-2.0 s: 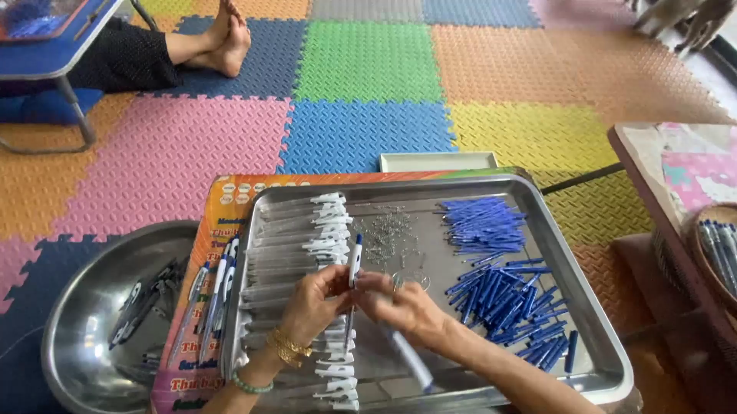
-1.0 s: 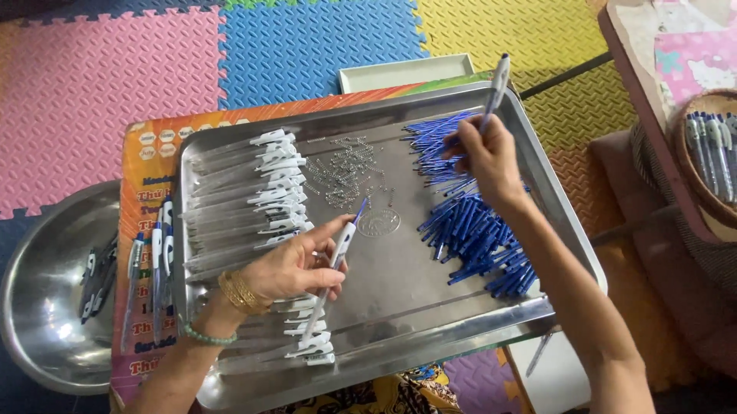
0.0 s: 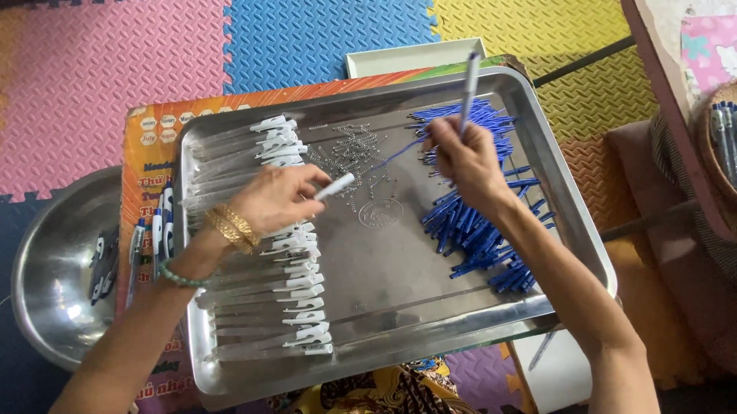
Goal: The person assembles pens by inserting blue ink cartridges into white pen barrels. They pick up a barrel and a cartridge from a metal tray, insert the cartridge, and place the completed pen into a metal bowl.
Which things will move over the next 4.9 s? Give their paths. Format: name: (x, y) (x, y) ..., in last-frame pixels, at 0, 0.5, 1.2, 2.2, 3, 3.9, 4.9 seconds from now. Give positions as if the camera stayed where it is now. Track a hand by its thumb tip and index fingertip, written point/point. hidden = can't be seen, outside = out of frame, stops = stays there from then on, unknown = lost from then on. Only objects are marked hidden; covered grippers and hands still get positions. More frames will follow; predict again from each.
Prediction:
blue and white click pen: (468, 101) (458, 111) (546, 87) (449, 136) (367, 179) (406, 145) (524, 141)
white and clear pen barrel: (313, 195) (285, 189) hidden hidden hidden hidden hidden
white and clear pen barrel: (134, 262) (134, 262) hidden (176, 235) (288, 227) (314, 232) (344, 253)
dark blue pen plunger: hidden hidden hidden (151, 178) (282, 169) (330, 174) hidden
left hand: (318, 208)/(332, 186) (284, 193)/(291, 192) (193, 254)/(180, 231) (180, 229)/(189, 198) (306, 229)/(300, 195) (326, 229)/(327, 201) (358, 251)/(378, 201)
right hand: (440, 124)/(432, 135) (432, 125)/(424, 127) (522, 99)/(533, 98) (417, 143)/(399, 164) (303, 204)/(314, 189) (343, 172)/(340, 174) (507, 159)/(513, 179)

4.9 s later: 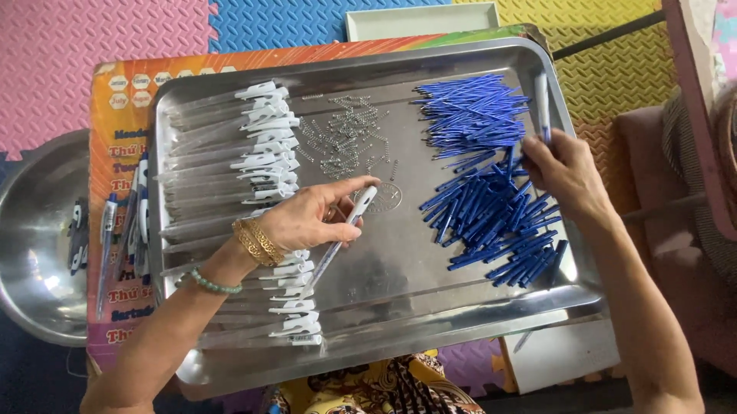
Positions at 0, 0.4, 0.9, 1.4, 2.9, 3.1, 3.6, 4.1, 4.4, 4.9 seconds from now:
blue and white click pen: (544, 121) (491, 137) (455, 130) (432, 148) (413, 166) (418, 167) (439, 153) (447, 166) (487, 144) (525, 90)
white and clear pen barrel: (342, 236) (358, 176) (340, 156) (353, 169) (343, 192) (350, 195) (312, 174) (338, 169) (366, 169) (276, 208)
thin blue ink cartridge: hidden hidden hidden hidden hidden hidden (380, 181) (398, 169) (439, 156) hidden
left hand: (356, 234)/(380, 180) (369, 176)/(377, 172) (340, 158)/(341, 161) (348, 169)/(352, 170) (343, 189)/(346, 195) (348, 195)/(349, 199) (297, 168)/(303, 178) (338, 180)/(344, 166) (368, 178)/(374, 165) (282, 218)/(290, 197)
right hand: (523, 140)/(527, 162) (457, 150)/(429, 154) (416, 157)/(409, 168) (402, 165)/(383, 177) (383, 186)/(361, 191) (391, 175)/(363, 187) (407, 187)/(400, 193) (444, 170)/(434, 160) (468, 152)/(469, 148) (515, 92)/(516, 75)

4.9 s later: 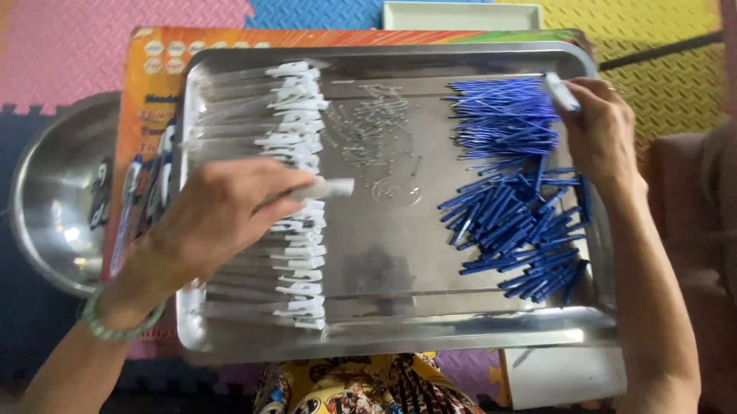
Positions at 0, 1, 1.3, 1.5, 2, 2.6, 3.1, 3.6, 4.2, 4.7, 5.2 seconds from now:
blue and white click pen: (567, 101) (559, 114) (571, 113) (591, 127) (572, 150) (525, 181) (463, 170) (456, 171) (399, 252) (411, 119) (552, 147)
white and clear pen barrel: (123, 209) (118, 204) (128, 201) (106, 200) (164, 198) (215, 210) (288, 220) (309, 207) (322, 198) (358, 238) (351, 238)
dark blue pen plunger: hidden (147, 157) (163, 159) (136, 152) (230, 163) (281, 113) (344, 124) (349, 128) (354, 123) hidden hidden
left hand: (301, 203)/(312, 183) (154, 211)/(135, 187) (154, 209)/(146, 205) (138, 203)/(133, 206) (201, 195)/(183, 179) (273, 193)/(292, 168) (337, 195)/(357, 172) (348, 198)/(363, 163) (354, 195)/(363, 165) (366, 234)/(395, 181) (357, 234)/(385, 172)
right hand: (556, 101)/(559, 84) (538, 119)/(526, 110) (540, 114)/(524, 110) (549, 109)/(523, 124) (541, 124)/(506, 143) (425, 189)/(431, 175) (359, 176)/(369, 168) (354, 175)/(365, 170) (362, 205)/(359, 202) (392, 162)/(387, 176) (528, 181)/(533, 197)

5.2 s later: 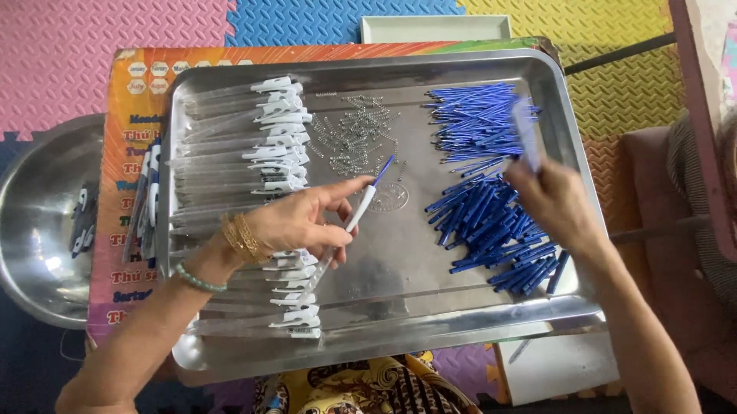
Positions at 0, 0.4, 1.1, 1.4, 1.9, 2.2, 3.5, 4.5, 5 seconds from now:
blue and white click pen: (526, 144) (444, 131) (468, 115) (481, 99) (571, 75) (603, 108) (546, 142) (428, 167) (422, 148)
white and clear pen barrel: (343, 236) (353, 230) (326, 155) (350, 171) (349, 165) (253, 272) hidden hidden hidden
white and clear pen barrel: hidden hidden hidden hidden hidden hidden (116, 180) (326, 202) (330, 197)
thin blue ink cartridge: (381, 174) (402, 172) (421, 139) (408, 144) (512, 122) hidden hidden hidden hidden
dark blue pen plunger: hidden hidden hidden hidden hidden hidden (64, 115) (319, 137) (323, 128)
left hand: (348, 238)/(371, 177) (362, 230)/(394, 174) (327, 147)/(331, 148) (355, 174)/(358, 161) (354, 174)/(355, 162) (268, 270)/(269, 267) (135, 189)/(127, 166) (337, 212)/(342, 181) (340, 201)/(344, 176)
right hand: (507, 177)/(513, 192) (424, 164)/(408, 165) (450, 129)/(439, 127) (447, 128)/(433, 127) (541, 101)/(531, 95) (577, 111)/(568, 102) (484, 163)/(497, 163) (342, 186)/(356, 173) (334, 170)/(348, 161)

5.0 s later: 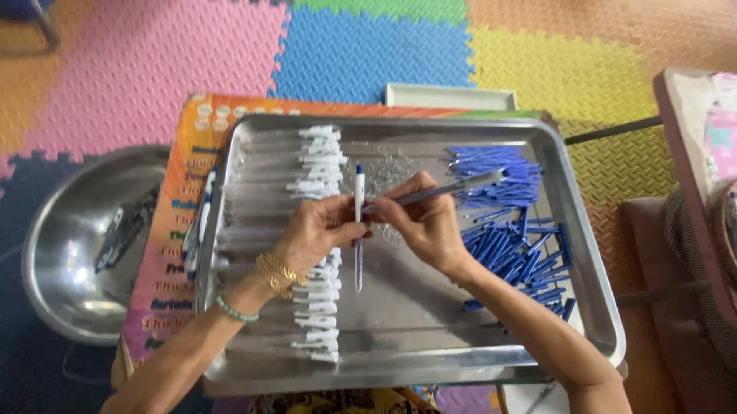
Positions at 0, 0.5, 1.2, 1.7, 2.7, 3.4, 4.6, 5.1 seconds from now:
blue and white click pen: (443, 190) (430, 247) (493, 135) (553, 179) (485, 180) (560, 163) (523, 174) (522, 179)
white and clear pen barrel: (358, 228) (358, 232) (375, 268) (368, 268) (360, 193) (288, 277) hidden hidden
white and clear pen barrel: hidden hidden hidden hidden hidden hidden (184, 234) (195, 204)
thin blue ink cartridge: hidden hidden (420, 213) (418, 215) (448, 192) hidden hidden hidden
dark blue pen plunger: (359, 169) (372, 174) (447, 185) (525, 221) hidden hidden hidden hidden
left hand: (367, 231)/(372, 211) (371, 233)/(376, 212) (386, 273)/(409, 218) (381, 271)/(403, 223) (373, 189)/(373, 194) (287, 287)/(298, 269) (185, 233)/(186, 217) (193, 213)/(194, 219)
right hand: (369, 202)/(380, 196) (378, 232)/(381, 228) (463, 158)/(451, 182) (529, 193)/(527, 209) (465, 181)/(459, 181) (531, 164)/(558, 152) (508, 191)/(512, 188) (507, 193)/(506, 203)

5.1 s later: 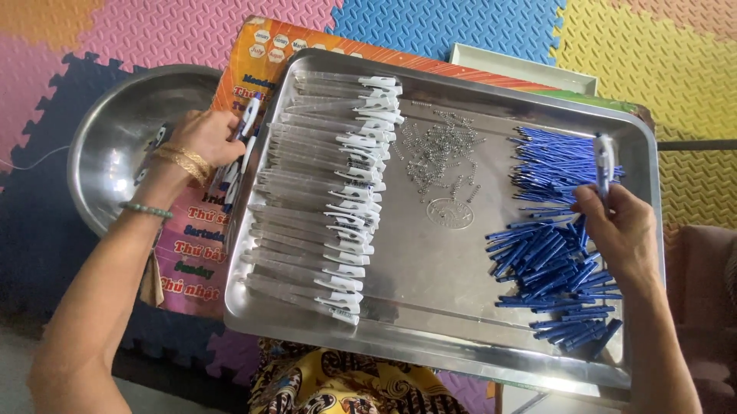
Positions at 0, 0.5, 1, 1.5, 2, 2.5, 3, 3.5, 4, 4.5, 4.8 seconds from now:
blue and white click pen: (603, 178) (596, 167) (529, 174) (507, 191) (533, 114) (634, 117) (582, 236) (532, 184) (601, 156) (566, 178) (606, 182)
white and clear pen barrel: (238, 136) (367, 155) (412, 174) (413, 177) (424, 205) (421, 244) (407, 229) (426, 236) (398, 155) (354, 190) (311, 248)
thin blue ink cartridge: hidden hidden hidden hidden hidden (477, 195) (460, 182) (488, 206) (511, 175) (511, 194) (516, 203)
dark blue pen plunger: (258, 95) (382, 92) (431, 111) (439, 110) (478, 149) (569, 147) hidden hidden hidden hidden hidden
left hand: (235, 145)/(236, 150) (371, 170)/(385, 134) (417, 187)/(433, 157) (427, 183)/(434, 154) (437, 207)/(455, 182) (432, 254)/(473, 194) (417, 233)/(453, 178) (435, 242)/(481, 202) (405, 158)/(412, 160) (359, 173)/(364, 179) (311, 258)/(325, 241)
right hand: (581, 190)/(574, 202) (531, 164)/(516, 164) (435, 166)/(449, 149) (433, 165)/(446, 161) (495, 147)/(476, 132) (593, 127)/(575, 149) (568, 260)/(559, 268) (505, 203)/(490, 197) (567, 160)/(556, 168) (547, 183)/(554, 197) (567, 185)/(557, 200)

